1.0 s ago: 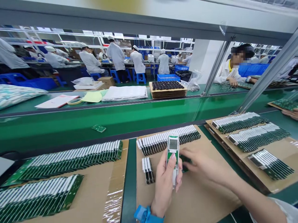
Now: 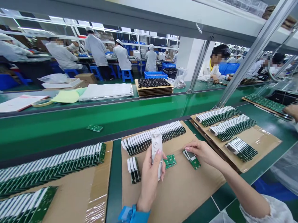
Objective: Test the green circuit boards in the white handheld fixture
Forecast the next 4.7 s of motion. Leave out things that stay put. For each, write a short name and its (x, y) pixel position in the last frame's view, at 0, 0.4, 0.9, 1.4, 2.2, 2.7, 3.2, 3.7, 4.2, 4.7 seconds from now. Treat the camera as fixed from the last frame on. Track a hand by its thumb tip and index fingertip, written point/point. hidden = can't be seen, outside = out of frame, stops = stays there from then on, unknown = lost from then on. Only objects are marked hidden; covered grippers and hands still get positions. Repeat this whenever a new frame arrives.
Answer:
white handheld test fixture: (157, 155) (154, 153) (162, 153) (164, 162) (164, 165) (166, 156) (154, 154) (156, 153) (161, 161) (163, 164)
green circuit board with display: (170, 161) (168, 163) (171, 150) (164, 153) (164, 152) (180, 147) (189, 156) (191, 158) stops
green circuit board with display: hidden hidden hidden hidden hidden hidden (169, 164) (179, 139) (162, 152) (162, 151)
left hand: (161, 150)/(163, 149) (161, 151)/(160, 146) (174, 157)/(165, 145) (167, 154)/(170, 148) (166, 154)/(169, 150) (174, 156)/(172, 150) (162, 151)/(161, 149) (167, 153)/(161, 146) (167, 154)/(167, 146) (166, 155)/(169, 149)
right hand: (185, 147)/(183, 150) (172, 167)/(165, 156) (173, 144)/(172, 137) (166, 145)/(165, 138) (168, 152)/(166, 137) (184, 141)/(181, 136) (180, 156)/(176, 148) (182, 135)/(182, 136) (164, 143)/(166, 138) (167, 152)/(166, 136)

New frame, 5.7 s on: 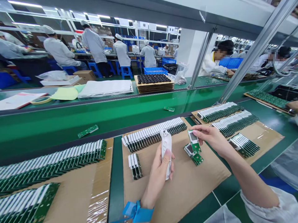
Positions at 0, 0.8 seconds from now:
green circuit board with display: (194, 141) (175, 104)
left hand: (170, 149)/(171, 145) (163, 148)/(162, 142)
right hand: (192, 133)/(188, 132) (174, 104)/(175, 104)

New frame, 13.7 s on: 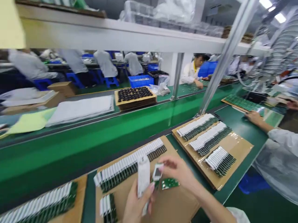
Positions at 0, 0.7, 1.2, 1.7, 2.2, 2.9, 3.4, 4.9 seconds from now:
white handheld test fixture: hidden (152, 187) (157, 192) (158, 194) (157, 188) (145, 182) (154, 183) (106, 208)
green circuit board with display: (156, 177) (154, 177) (156, 181) (157, 182) (161, 180) (178, 183) (177, 187) hidden
green circuit board with display: (170, 183) (170, 183) (170, 183) (170, 183) (170, 183) (159, 179) (159, 180) (179, 184)
right hand: (160, 170)/(158, 166) (158, 168)/(154, 158) (159, 181)/(154, 161) (160, 183)/(155, 162) (164, 179)/(162, 163) (173, 172)/(171, 167) (165, 169)/(163, 162) (174, 174)/(173, 173)

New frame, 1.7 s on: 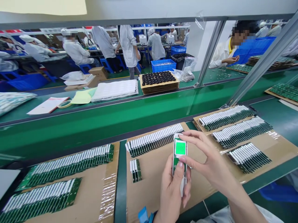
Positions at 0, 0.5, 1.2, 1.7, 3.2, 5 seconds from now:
white handheld test fixture: (180, 165) (178, 160) (165, 154) (174, 157) (135, 163) hidden
green circuit board with display: (180, 155) (182, 155) (195, 163) (195, 165) hidden hidden
green circuit board with display: (190, 164) (190, 164) (177, 155) (179, 155) (195, 164) hidden
left hand: (183, 161)/(187, 161) (185, 160)/(185, 154) (176, 159)/(167, 148) (185, 161)/(177, 148) (143, 162)/(143, 166) unknown
right hand: (183, 156)/(180, 138) (186, 154)/(185, 141) (191, 153)/(188, 148) (186, 147)/(183, 141) (191, 155)/(190, 154) unknown

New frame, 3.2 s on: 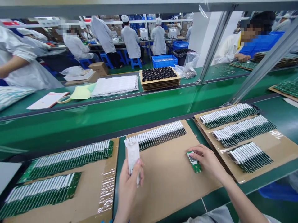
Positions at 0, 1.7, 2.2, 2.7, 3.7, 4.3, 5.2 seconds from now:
white handheld test fixture: (134, 160) hidden hidden (171, 156) (179, 167) (164, 158) (161, 162)
green circuit board with display: hidden hidden hidden (175, 148) (179, 156) (196, 158) (192, 158)

